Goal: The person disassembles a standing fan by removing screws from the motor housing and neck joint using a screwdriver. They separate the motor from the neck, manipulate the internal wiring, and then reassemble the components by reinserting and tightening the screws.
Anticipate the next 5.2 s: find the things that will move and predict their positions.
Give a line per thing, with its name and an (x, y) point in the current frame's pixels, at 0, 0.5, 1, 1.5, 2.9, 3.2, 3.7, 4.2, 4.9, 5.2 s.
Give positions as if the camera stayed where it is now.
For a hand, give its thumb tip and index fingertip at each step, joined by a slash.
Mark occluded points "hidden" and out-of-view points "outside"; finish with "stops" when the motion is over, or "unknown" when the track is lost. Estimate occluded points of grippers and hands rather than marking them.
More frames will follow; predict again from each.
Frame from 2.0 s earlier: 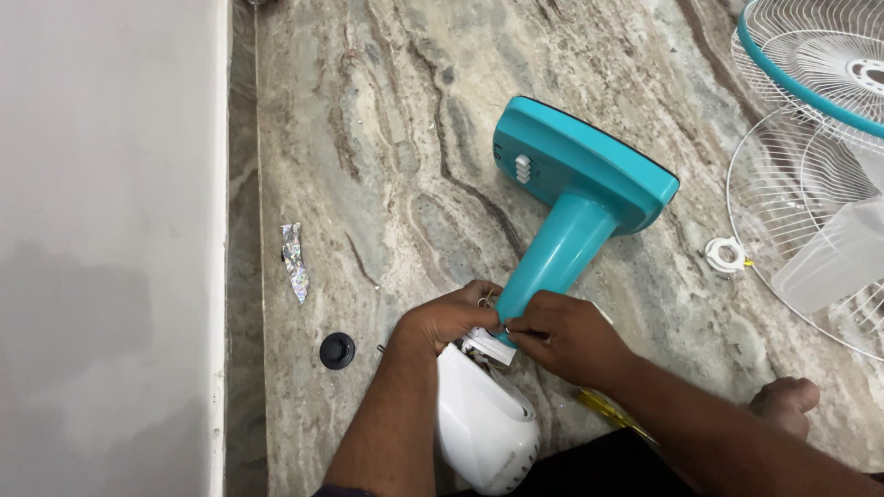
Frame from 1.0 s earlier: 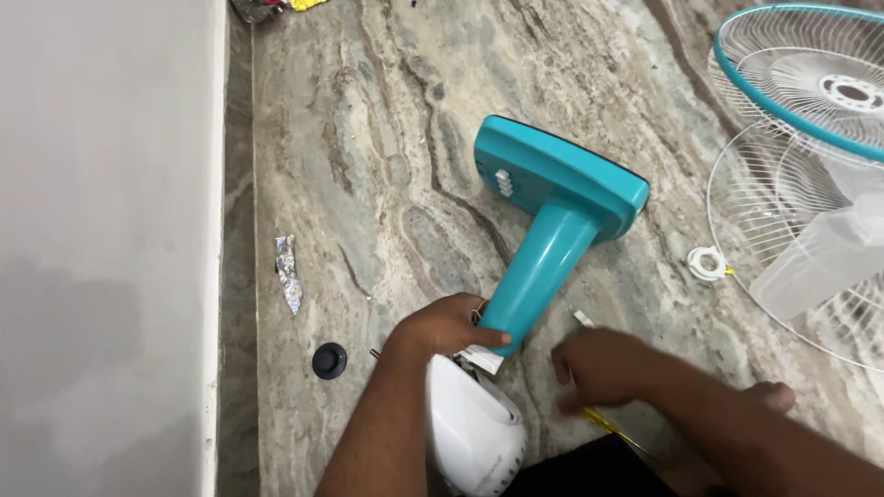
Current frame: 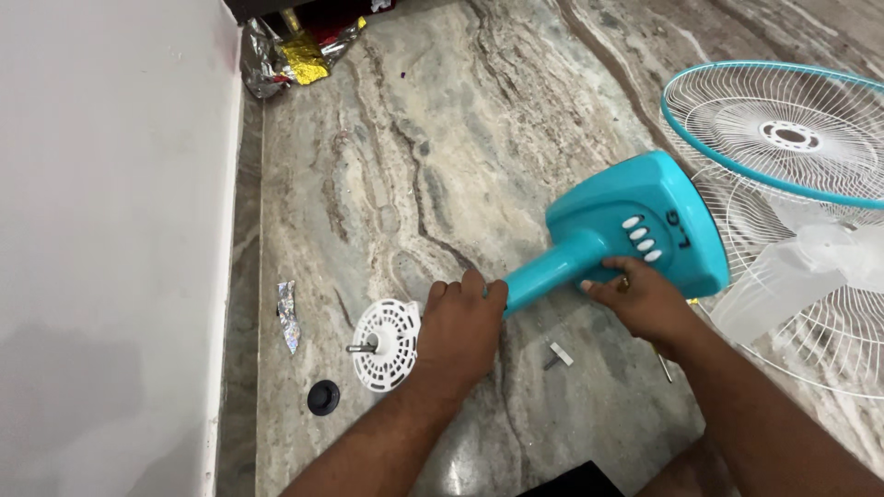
teal fan stand with white motor: (559, 266) (544, 285) (539, 298) (529, 301) (507, 286) (506, 281) (513, 297) (534, 298) (493, 290) (503, 295)
yellow-handled screwdriver: (646, 331) (621, 342) (537, 412) (511, 421) (677, 281) (679, 299) hidden hidden hidden hidden
left hand: (487, 314)/(494, 299) (495, 341)/(500, 318) (484, 349)/(487, 327) (485, 358)/(456, 343) (442, 331)/(453, 330) (417, 341)/(444, 327) (413, 329)/(444, 323) (447, 331)/(474, 326) (400, 345)/(427, 325) (408, 345)/(437, 330)
right hand: (586, 286)/(605, 267) (569, 308)/(593, 282) (502, 335)/(495, 360) (497, 337)/(477, 357) (629, 300)/(665, 249) (638, 295)/(663, 288) (649, 372)/(669, 349) (684, 360)/(705, 342) (629, 341)/(645, 316) (646, 351)/(663, 330)

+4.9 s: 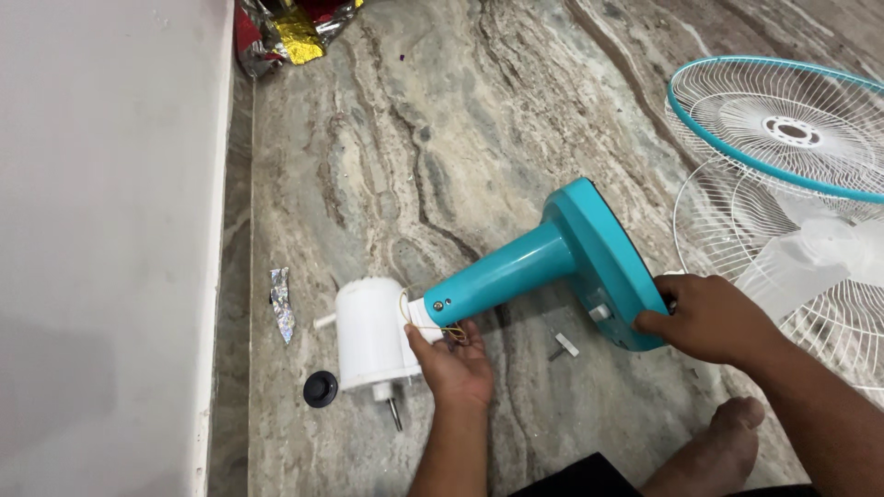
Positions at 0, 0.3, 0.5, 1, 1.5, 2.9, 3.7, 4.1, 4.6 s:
teal fan stand with white motor: (503, 275) (512, 280) (521, 292) (523, 293) (534, 280) (532, 283) (536, 278) stops
yellow-handled screwdriver: hidden hidden hidden (590, 326) (472, 301) (458, 317) (467, 312) stops
left hand: (407, 330)/(433, 310) (415, 330)/(443, 315) (438, 323)/(457, 319) (440, 325)/(462, 321) (444, 332)/(466, 321) (441, 329)/(466, 319) stops
right hand: (640, 325)/(652, 302) (656, 334)/(670, 315) (668, 352)/(681, 333) (584, 355)/(562, 325) (467, 303)/(475, 284) (447, 316)/(437, 290) (465, 310)/(457, 291) (459, 320)/(455, 300) (458, 317)/(461, 302)

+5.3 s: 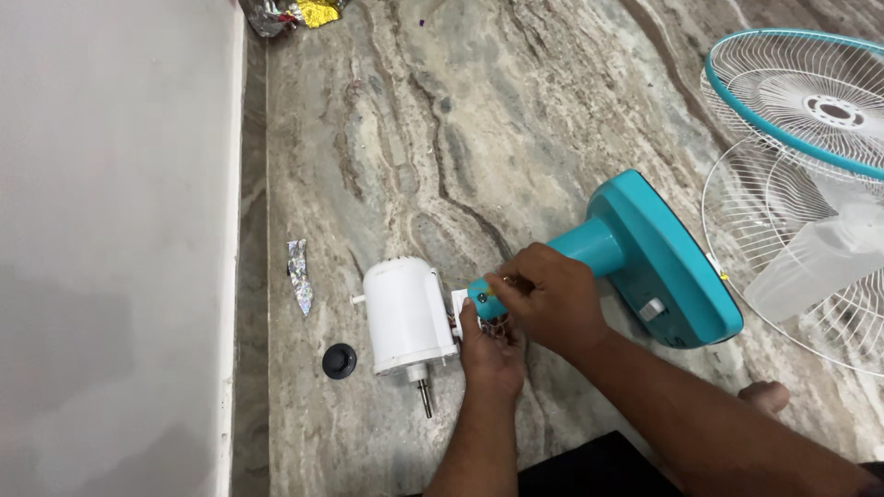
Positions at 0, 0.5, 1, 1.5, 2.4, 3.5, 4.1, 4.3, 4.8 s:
teal fan stand with white motor: (566, 254) (550, 265) (556, 259) (559, 259) (564, 257) (542, 275) (593, 287) (572, 290) (572, 290)
yellow-handled screwdriver: (500, 287) (491, 299) (501, 286) (499, 289) (493, 280) (604, 356) (597, 368) (595, 372) (590, 383)
bolt with white wing knob: hidden hidden hidden hidden hidden (578, 335) (578, 335) (574, 348) (534, 362)
left hand: (466, 304)/(488, 298) (463, 303)/(489, 294) (467, 306)/(489, 300) (467, 307)/(488, 300) (467, 306)/(491, 301) (459, 307)/(489, 315) (415, 314)/(397, 307) (407, 305)/(397, 302) (534, 372)/(535, 346)
right hand: (489, 285)/(496, 271) (476, 308)/(487, 293) (501, 295)/(500, 262) (501, 292)/(494, 265) (501, 279)/(491, 256) (606, 327)/(592, 319) (582, 355)/(570, 322) (581, 356)/(570, 332) (529, 372)/(529, 369)

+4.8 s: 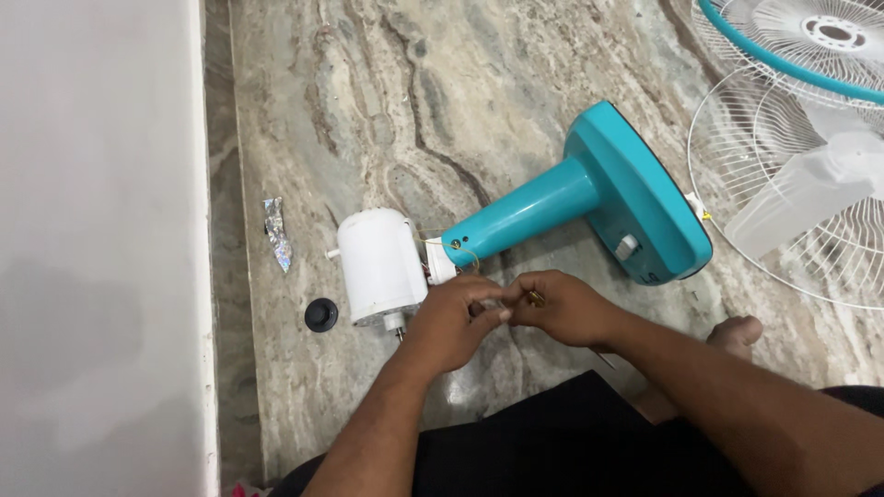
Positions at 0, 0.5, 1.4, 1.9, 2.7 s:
teal fan stand with white motor: (522, 211) (522, 211) (522, 211) (537, 232) (539, 235)
yellow-handled screwdriver: (566, 323) (559, 323) (584, 274) hidden hidden
bolt with white wing knob: (506, 304) (505, 255) (529, 240) (512, 270) (503, 284)
left hand: (508, 314)/(509, 288) (486, 270)/(486, 258) (477, 300)/(427, 232) (502, 328)/(493, 252) (516, 319)/(484, 247)
right hand: (505, 316)/(506, 313) (513, 273)/(507, 277) (537, 250)/(544, 242) (521, 282)/(534, 271) (510, 291)/(520, 275)

